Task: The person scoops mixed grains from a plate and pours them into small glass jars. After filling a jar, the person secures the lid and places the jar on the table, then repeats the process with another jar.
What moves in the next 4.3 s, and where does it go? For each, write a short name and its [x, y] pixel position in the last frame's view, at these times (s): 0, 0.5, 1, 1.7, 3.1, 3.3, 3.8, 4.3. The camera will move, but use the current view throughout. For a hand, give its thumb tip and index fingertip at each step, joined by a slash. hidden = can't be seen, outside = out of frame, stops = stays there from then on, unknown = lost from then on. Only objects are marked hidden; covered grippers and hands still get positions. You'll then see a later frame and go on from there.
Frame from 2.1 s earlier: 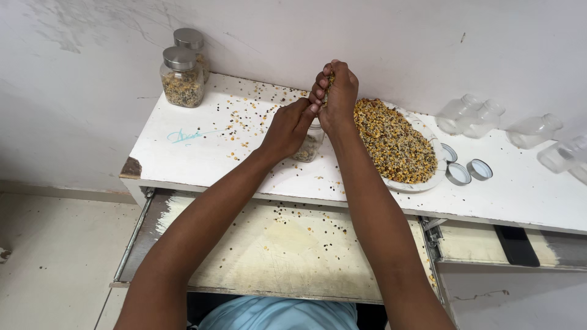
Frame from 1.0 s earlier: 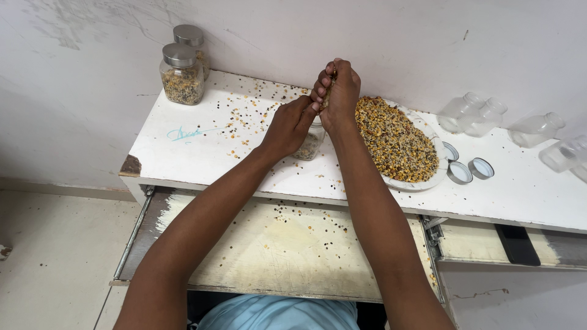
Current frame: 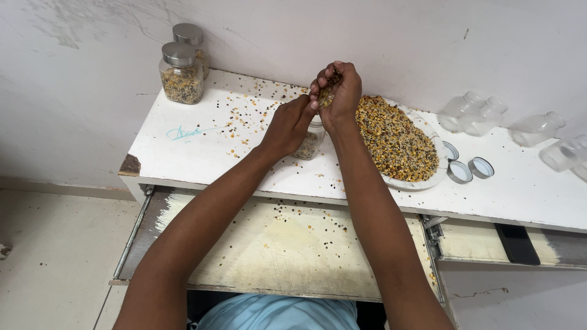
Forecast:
right hand: [339, 62]/[332, 76] [340, 63]/[336, 80] [367, 72]/[368, 85] [412, 97]/[398, 112] [429, 109]/[423, 121] [446, 109]/[435, 119] [373, 67]/[378, 79] [340, 57]/[338, 70]

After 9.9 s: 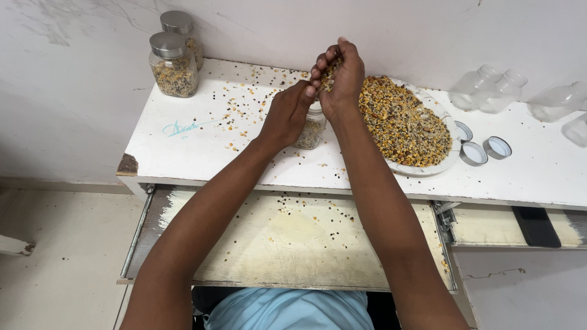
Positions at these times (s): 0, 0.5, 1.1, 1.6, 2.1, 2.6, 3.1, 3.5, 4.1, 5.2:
right hand: [344, 39]/[334, 57] [343, 39]/[327, 55] [334, 41]/[324, 64] [330, 44]/[329, 72] [342, 42]/[316, 40] [318, 64]/[325, 18] [359, 74]/[367, 66] [366, 85]/[373, 93] [406, 57]/[395, 81] [341, 35]/[336, 56]

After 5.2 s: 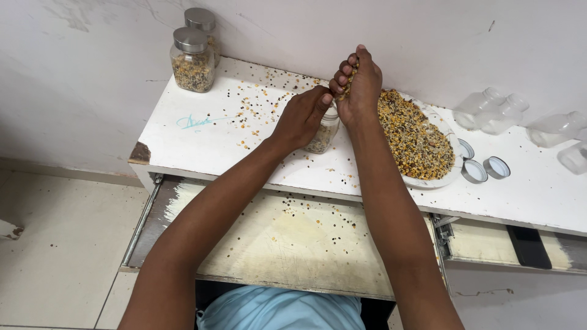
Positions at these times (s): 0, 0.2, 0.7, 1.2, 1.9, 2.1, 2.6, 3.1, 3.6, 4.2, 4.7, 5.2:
small glass jar: [323, 133] [323, 133] [323, 133] [323, 132] [324, 131] [324, 130] [322, 129] [316, 130] [320, 126] [315, 120] stops
silver metal jar lid: [474, 171] [474, 171] [474, 171] [474, 171] [474, 171] [475, 170] [477, 167] [381, 82] [334, 109] [338, 109] [335, 107] [332, 120]
left hand: [330, 93]/[331, 99] [330, 93]/[330, 100] [329, 92]/[328, 101] [330, 91]/[329, 101] [335, 94]/[334, 96] [335, 96]/[332, 97] [330, 94]/[328, 94] [324, 101]/[313, 77] [313, 146]/[316, 105] [320, 138]/[311, 92] [317, 136]/[311, 93] [315, 142]/[320, 97]
right hand: [362, 45]/[355, 64] [356, 43]/[350, 64] [357, 46]/[352, 67] [357, 47]/[352, 70] [387, 99]/[385, 91] [455, 112]/[454, 102] [471, 180]/[482, 165] [370, 91]/[392, 54] [328, 127]/[339, 105] [337, 130]/[320, 105] [335, 131]/[318, 107] [327, 133]/[329, 102]

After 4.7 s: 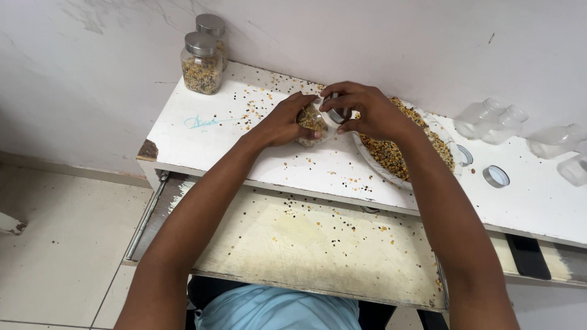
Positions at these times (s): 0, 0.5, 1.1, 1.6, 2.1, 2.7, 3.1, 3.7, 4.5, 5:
small glass jar: [316, 122] [316, 124] [322, 122] [325, 123] [313, 116] [189, 86] [195, 86] stops
silver metal jar lid: [337, 108] [334, 122] [341, 125] [346, 118] [332, 106] [185, 65] [192, 60] stops
small glass jar: [476, 118] [476, 118] [476, 118] [476, 118] [476, 118] [476, 118] [476, 118] [517, 75] [333, 77] [338, 86]
left hand: [318, 140]/[314, 97] [316, 145]/[323, 102] [322, 146]/[328, 101] [328, 146]/[331, 100] [316, 140]/[311, 93] [217, 106]/[165, 76] [209, 100]/[145, 57] [311, 115]/[307, 86] [337, 118]/[311, 69] [335, 125]/[312, 75]
right hand: [337, 135]/[320, 111] [329, 136]/[331, 106] [336, 136]/[342, 106] [338, 127]/[340, 100] [323, 93]/[332, 77] [485, 89]/[488, 87] [475, 120]/[495, 99] [477, 99]/[499, 86] [376, 154]/[380, 127] [430, 136]/[445, 117]

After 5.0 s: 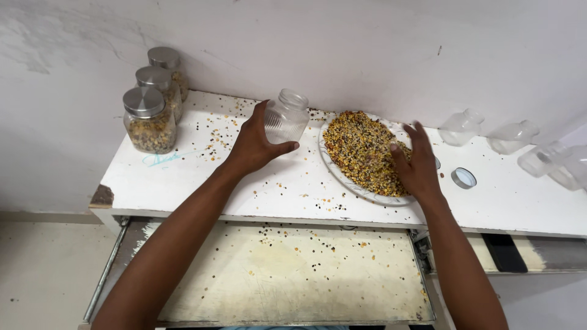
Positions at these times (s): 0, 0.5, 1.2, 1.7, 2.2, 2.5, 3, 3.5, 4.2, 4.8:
small glass jar: [286, 118] [287, 124] [285, 136] [282, 140] [276, 144] [274, 147] [274, 148] [271, 147] [274, 148] [275, 150]
left hand: [298, 148]/[270, 101] [300, 154]/[272, 105] [297, 166]/[274, 115] [301, 163]/[278, 120] [303, 163]/[281, 119] [304, 162]/[284, 119] [306, 162]/[286, 118] [303, 160]/[288, 111] [302, 160]/[296, 117] [302, 160]/[298, 117]
right hand: [391, 147]/[403, 127] [367, 143]/[380, 135] [379, 129]/[387, 139] [414, 117]/[412, 123] [385, 100]/[388, 106] [346, 82]/[352, 89] [318, 73]/[318, 81] [316, 72]/[313, 83] stops

